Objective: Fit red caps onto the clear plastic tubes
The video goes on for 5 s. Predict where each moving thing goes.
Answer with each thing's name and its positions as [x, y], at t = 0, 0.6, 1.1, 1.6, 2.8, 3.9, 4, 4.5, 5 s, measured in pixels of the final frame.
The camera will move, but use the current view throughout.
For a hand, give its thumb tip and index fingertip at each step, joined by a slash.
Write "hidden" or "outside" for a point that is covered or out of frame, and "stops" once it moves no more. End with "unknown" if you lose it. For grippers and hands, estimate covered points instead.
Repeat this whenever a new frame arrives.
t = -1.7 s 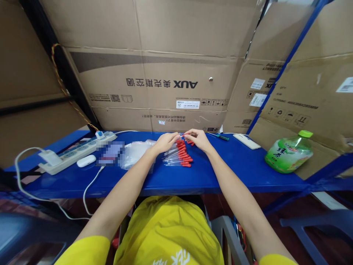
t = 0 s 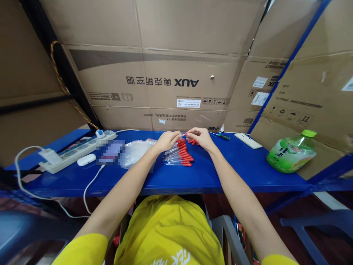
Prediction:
clear plastic tube: [180, 135] [179, 136] [180, 135] [180, 135] [178, 137] [174, 141] [174, 141] hidden hidden
red cap: [188, 134] [187, 134] [187, 134] [187, 134] [184, 136] [180, 139] stops
left hand: [181, 136]/[179, 141] [182, 137]/[179, 142] [182, 136]/[180, 142] [180, 136]/[180, 138] [181, 137]/[179, 142] [176, 140]/[177, 141] [176, 140]/[177, 141] [175, 136]/[175, 138] [175, 136]/[175, 139]
right hand: [186, 135]/[187, 135] [186, 136]/[186, 135] [185, 137]/[186, 136] [185, 136]/[186, 135] [184, 138]/[185, 137] [195, 138]/[195, 136] [194, 138]/[195, 136] [192, 142]/[195, 141] [197, 141]/[196, 140]

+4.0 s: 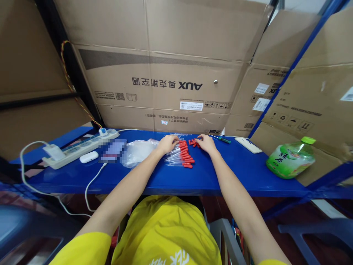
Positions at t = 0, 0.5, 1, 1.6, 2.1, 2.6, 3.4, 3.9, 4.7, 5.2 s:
left hand: [178, 142]/[179, 142] [176, 137]/[177, 140] [177, 137]/[177, 140] [175, 141]/[174, 143] [174, 141]/[173, 143] [174, 141]/[173, 143] [169, 142]/[173, 139] stops

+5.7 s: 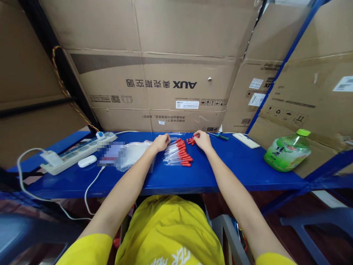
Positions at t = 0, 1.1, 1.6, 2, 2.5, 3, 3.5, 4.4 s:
red cap: [195, 135] [184, 135] stops
left hand: [168, 141]/[170, 141] [181, 136]/[182, 138] [180, 137]/[182, 138] [180, 137]/[182, 138] [179, 136]/[181, 139] [180, 138]/[182, 141] [179, 138]/[181, 141] [181, 135]/[182, 136]
right hand: [195, 138]/[193, 136] [183, 136]/[183, 136] [182, 136]/[182, 137] [181, 138]/[182, 137] [183, 135]/[183, 135] [183, 138]/[183, 137] [182, 139]/[182, 137] [183, 136]/[183, 135]

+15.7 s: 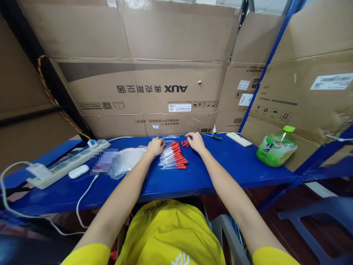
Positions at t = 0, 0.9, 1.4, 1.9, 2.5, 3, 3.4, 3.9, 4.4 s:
red cap: hidden [186, 143] [187, 143] [185, 140] [184, 139] [180, 138] stops
left hand: [164, 145]/[164, 145] [163, 138]/[164, 138] [169, 138]/[168, 139] [169, 138]/[169, 139] [170, 138]/[170, 139] [172, 141]/[176, 139] [176, 140]/[176, 142] [174, 138]/[175, 139] [175, 139]/[174, 143]
right hand: [188, 138]/[184, 137] [184, 146]/[185, 145] [185, 147]/[185, 146] [185, 143]/[183, 143] [184, 141]/[183, 140] [179, 139]/[178, 138] [178, 138]/[178, 136] stops

